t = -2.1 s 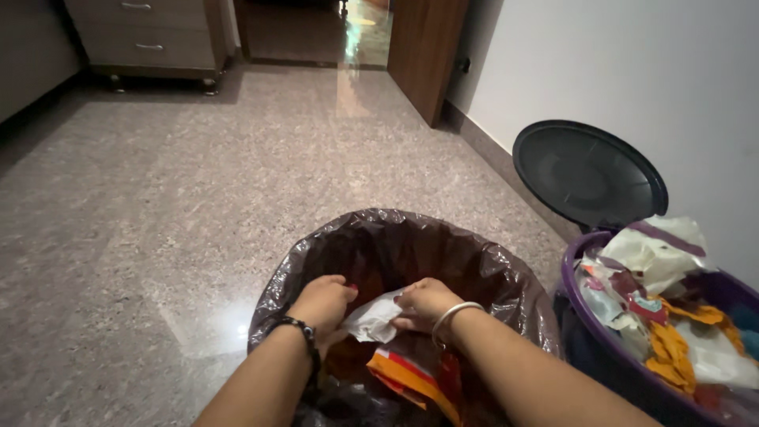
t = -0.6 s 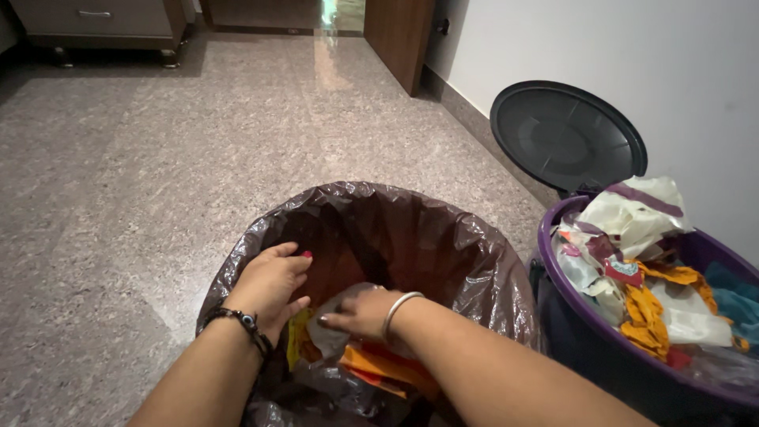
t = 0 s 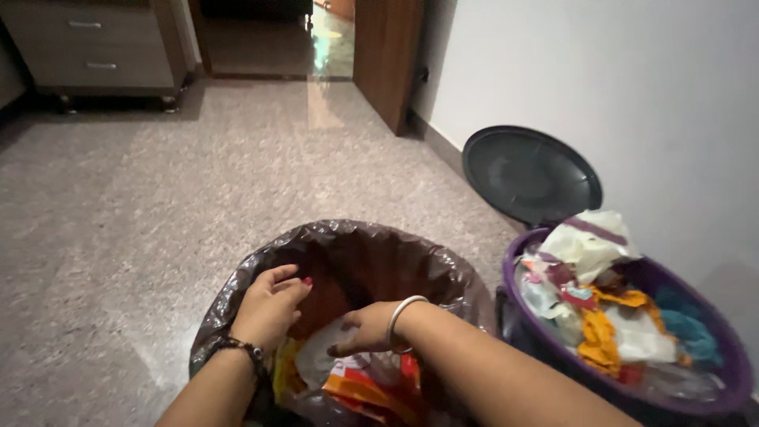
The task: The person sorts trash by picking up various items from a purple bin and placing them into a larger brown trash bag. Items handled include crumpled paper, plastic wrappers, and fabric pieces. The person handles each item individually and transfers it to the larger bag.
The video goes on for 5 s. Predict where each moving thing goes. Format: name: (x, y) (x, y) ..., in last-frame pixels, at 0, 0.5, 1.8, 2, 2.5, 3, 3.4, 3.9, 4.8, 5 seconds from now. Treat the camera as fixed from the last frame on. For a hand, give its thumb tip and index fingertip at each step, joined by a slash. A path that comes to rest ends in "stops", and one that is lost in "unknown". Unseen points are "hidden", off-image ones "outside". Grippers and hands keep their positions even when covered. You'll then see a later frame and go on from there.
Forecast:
cream fabric strip with maroon trim: (587, 244) (587, 244) (578, 242) (576, 247) (608, 242) (605, 227) (565, 235) (544, 242) (551, 260) (554, 254)
left hand: (308, 281)/(295, 267) (375, 250)/(357, 235) (553, 235)/(539, 224) (552, 241)/(543, 236) (581, 258)/(564, 245) (615, 278)/(599, 225) (559, 259)/(556, 257) (530, 237)/(527, 233) (555, 263)/(555, 258) (557, 255)/(558, 257)
right hand: (333, 354)/(347, 328) (388, 317)/(385, 290) (586, 269)/(590, 228) (584, 271)/(576, 255) (633, 247)/(632, 240) (632, 260)/(621, 251) (620, 277)/(598, 239) (619, 295)/(610, 274) (611, 262)/(587, 238) (604, 270)/(585, 253)

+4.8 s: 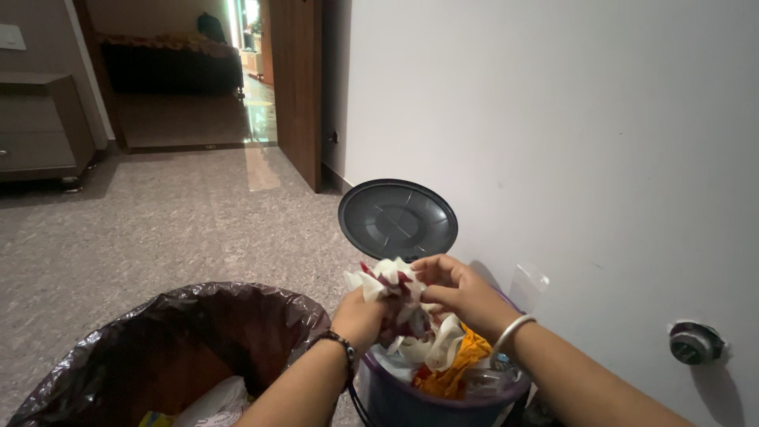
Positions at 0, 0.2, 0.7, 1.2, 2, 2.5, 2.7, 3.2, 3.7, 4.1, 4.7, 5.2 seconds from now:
cream fabric strip with maroon trim: (390, 293) (390, 287) (377, 287) (379, 290) (361, 283) (365, 279) (344, 283) (310, 273) (282, 270) (375, 295) (336, 254) (249, 265)
left hand: (396, 295)/(400, 291) (394, 288)/(398, 290) (363, 284)/(364, 288) (357, 285)/(363, 286) (327, 274)/(332, 279) (347, 275)/(357, 283) (311, 270)/(322, 276) (271, 261)/(302, 261) (230, 261)/(259, 260) (359, 300)/(313, 262) (320, 265)/(328, 264) (237, 273)/(250, 268)
right hand: (422, 289)/(411, 271) (416, 296)/(412, 284) (451, 300)/(446, 298) (429, 330)/(424, 286) (461, 288)/(458, 289) (422, 308)/(425, 293) (447, 320)/(449, 298) (374, 335)/(378, 264) (395, 305)/(401, 294) (419, 268)/(415, 264) (370, 305)/(382, 256) (376, 276)/(375, 278)

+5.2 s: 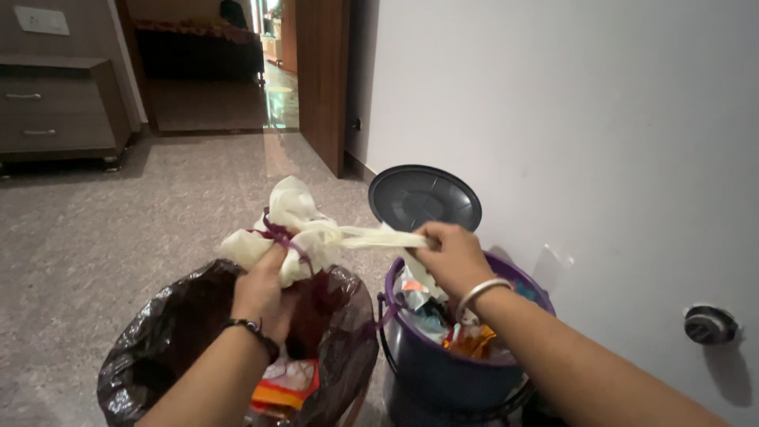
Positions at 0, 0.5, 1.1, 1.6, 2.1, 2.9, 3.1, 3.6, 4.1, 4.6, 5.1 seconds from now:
cream fabric strip with maroon trim: (296, 235) (315, 293) (315, 282) (289, 285) (247, 304) (256, 352) (262, 346) (281, 368) (238, 347) (221, 397) (224, 389)
left hand: (286, 241)/(296, 238) (274, 294)/(225, 266) (301, 250)/(309, 252) (264, 268)/(233, 233) (224, 260)/(234, 249) (230, 379)/(215, 358) (231, 389)/(235, 339) (263, 379)/(275, 350) (219, 359)/(234, 321) (162, 340)/(163, 296) (162, 342)/(167, 293)
right hand: (411, 249)/(409, 250) (367, 247)/(357, 237) (372, 272)/(374, 261) (386, 248)/(381, 237) (272, 296)/(282, 241) (279, 339)/(291, 323) (277, 352)/(287, 292) (294, 386)/(271, 341) (259, 362)/(255, 347) (232, 419)/(223, 415) (253, 416)/(253, 413)

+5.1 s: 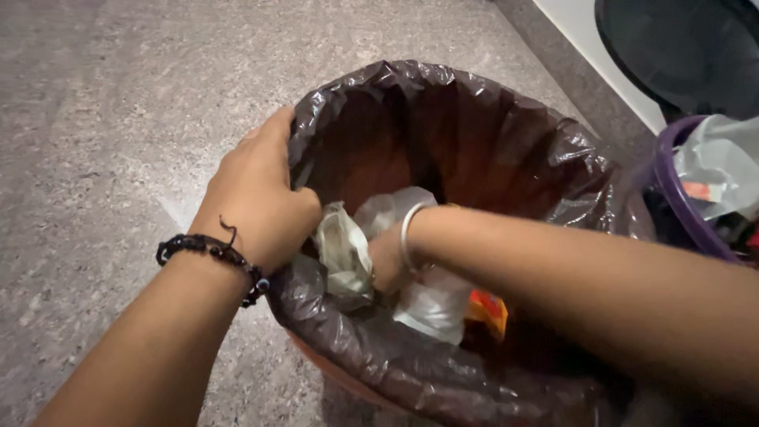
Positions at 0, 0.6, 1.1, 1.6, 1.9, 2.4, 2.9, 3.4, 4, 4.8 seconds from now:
cream fabric strip with maroon trim: (345, 255) (350, 251) (352, 258) (368, 254) (360, 258) (375, 273) (375, 273) (370, 257) (375, 280) (360, 231)
left hand: (297, 192)/(297, 111) (296, 189)/(291, 106) (294, 192)/(288, 111) (295, 190)/(291, 108) (289, 185)/(293, 109) (300, 186)/(293, 117) (300, 188)/(307, 146) (326, 208)/(333, 158) (324, 209)/(331, 157) (320, 190)/(318, 117)
right hand: (385, 298)/(375, 287) (369, 296)/(356, 272) (386, 295)/(343, 255) (390, 330)/(362, 320) (415, 333)/(369, 295) (467, 320)/(424, 243) (459, 254)/(434, 203) (402, 323)/(385, 318) (380, 248)/(361, 216) (435, 241)/(426, 196)

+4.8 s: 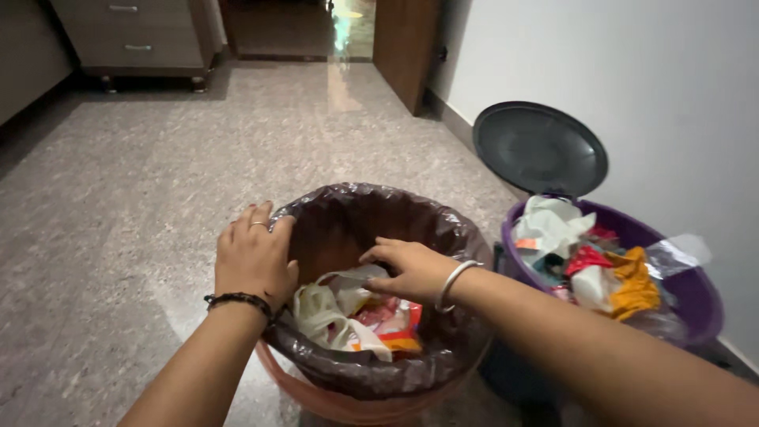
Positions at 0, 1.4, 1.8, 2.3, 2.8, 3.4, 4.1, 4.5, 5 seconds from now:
orange fabric scrap: (632, 282) (632, 282) (632, 282) (632, 282) (631, 291) (648, 277) (613, 263) (638, 231) (662, 232)
white fabric scrap: (594, 287) (594, 287) (594, 287) (594, 287) (594, 287) hidden hidden (590, 270) (615, 279)
left hand: (292, 263)/(289, 220) (564, 229)/(554, 204) (592, 239)/(598, 230) (586, 253)/(596, 253) (593, 253)/(598, 253) (616, 269)/(622, 239) (563, 247)/(559, 223) (559, 241)/(551, 226) (561, 236)/(564, 221)
right hand: (368, 289)/(363, 261) (644, 235)/(627, 222) (650, 251)/(637, 237) (643, 262)/(646, 251) (626, 276)/(633, 259) (641, 268)/(633, 252) (604, 292)/(604, 273) (664, 246)/(661, 243) (685, 237)/(679, 224)

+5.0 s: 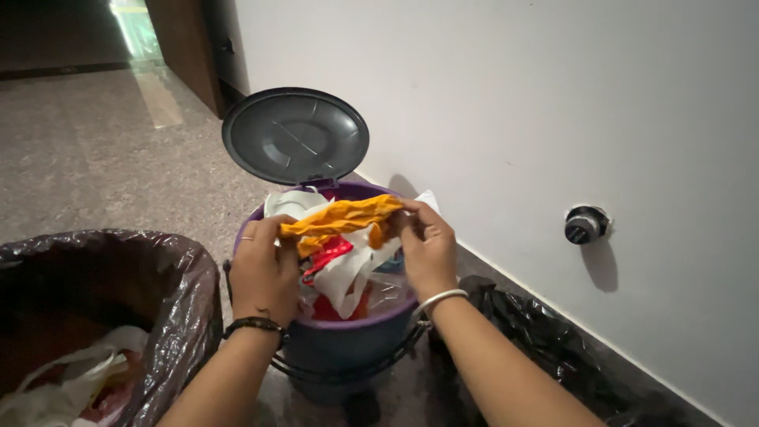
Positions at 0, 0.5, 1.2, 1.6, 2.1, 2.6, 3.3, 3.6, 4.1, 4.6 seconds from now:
orange fabric scrap: (342, 218) (319, 257) (256, 241) (215, 235) (188, 228) (125, 214) (12, 247) (23, 257) (25, 291) (96, 294)
white fabric scrap: (352, 267) (338, 202) (307, 208) (294, 209) (293, 243) (243, 137) (45, 209) (145, 316) (79, 324) (71, 345)
left hand: (289, 239)/(290, 221) (309, 280)/(323, 211) (235, 213)/(267, 202) (196, 194)/(220, 192) (162, 203)/(194, 191) (110, 206)/(132, 212) outside outside outside/(16, 316) (50, 327)/(53, 302)
right hand: (394, 210)/(389, 197) (345, 251)/(326, 222) (342, 268)/(345, 257) (331, 230)/(350, 182) (317, 225)/(315, 214) (247, 124)/(248, 127) (23, 285)/(24, 229) (92, 250)/(107, 224) outside (73, 295)/(73, 275)

